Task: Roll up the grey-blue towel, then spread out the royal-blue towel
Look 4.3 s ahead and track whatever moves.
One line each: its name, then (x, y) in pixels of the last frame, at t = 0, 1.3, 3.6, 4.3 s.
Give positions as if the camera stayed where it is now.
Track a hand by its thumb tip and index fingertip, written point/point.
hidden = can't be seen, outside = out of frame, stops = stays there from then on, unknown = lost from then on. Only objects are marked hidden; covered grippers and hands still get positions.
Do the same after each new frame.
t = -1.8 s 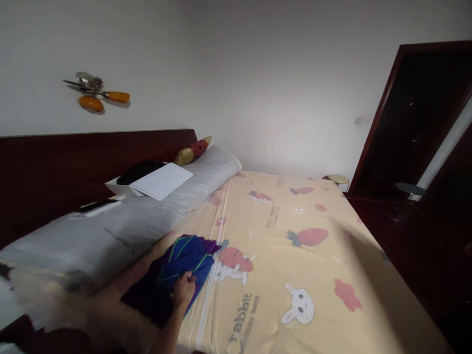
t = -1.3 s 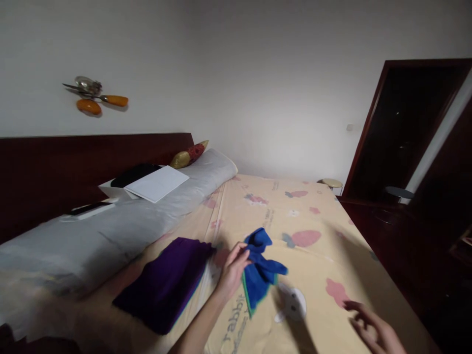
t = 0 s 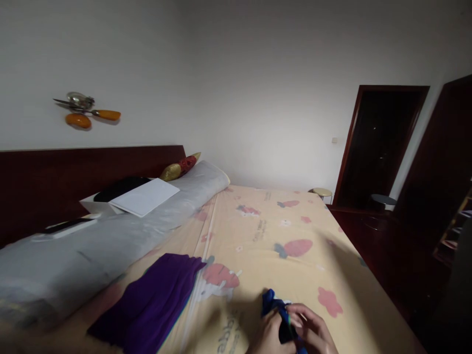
royal-blue towel with green trim: (280, 317) (296, 312) (288, 328) (290, 297)
left hand: (300, 344)/(302, 322) (232, 278)/(240, 274) (203, 266)/(201, 265) (201, 274)/(200, 277)
right hand: (300, 328)/(290, 310) (359, 303)/(357, 290) (380, 300)/(381, 303) (375, 304)/(382, 310)

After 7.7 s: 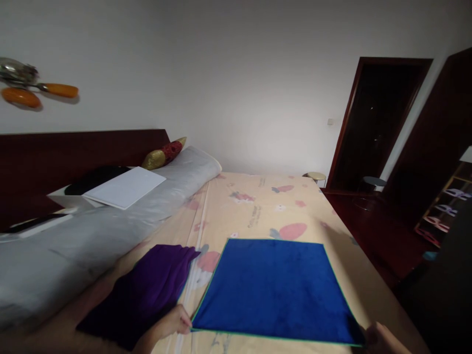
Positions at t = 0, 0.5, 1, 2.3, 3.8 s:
left hand: (187, 333)/(185, 324) (202, 314)/(197, 314) (276, 310)/(278, 288) (272, 312)/(278, 291) (272, 312)/(278, 291)
right hand: (373, 349)/(373, 351) (353, 316)/(362, 327) (278, 309)/(274, 289) (277, 312)/(276, 293) (277, 311)/(276, 293)

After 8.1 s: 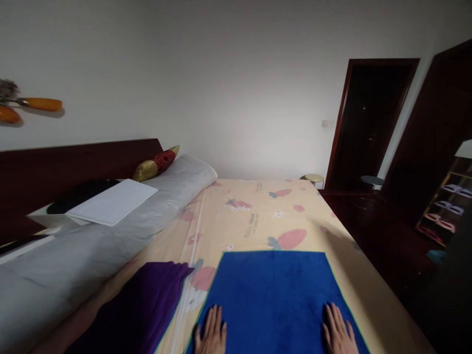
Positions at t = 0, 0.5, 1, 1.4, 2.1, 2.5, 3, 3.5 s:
left hand: (222, 326)/(222, 308) (248, 301)/(249, 285) (265, 293)/(269, 277) (238, 274)/(235, 263) (256, 260)/(256, 250) (232, 258)/(228, 249) (272, 263)/(275, 251) (234, 262)/(229, 254)
right hand: (322, 325)/(326, 307) (303, 302)/(305, 287) (280, 295)/(278, 280) (309, 279)/(313, 267) (288, 263)/(289, 254) (316, 263)/(321, 255) (273, 262)/(272, 254) (317, 267)/(321, 258)

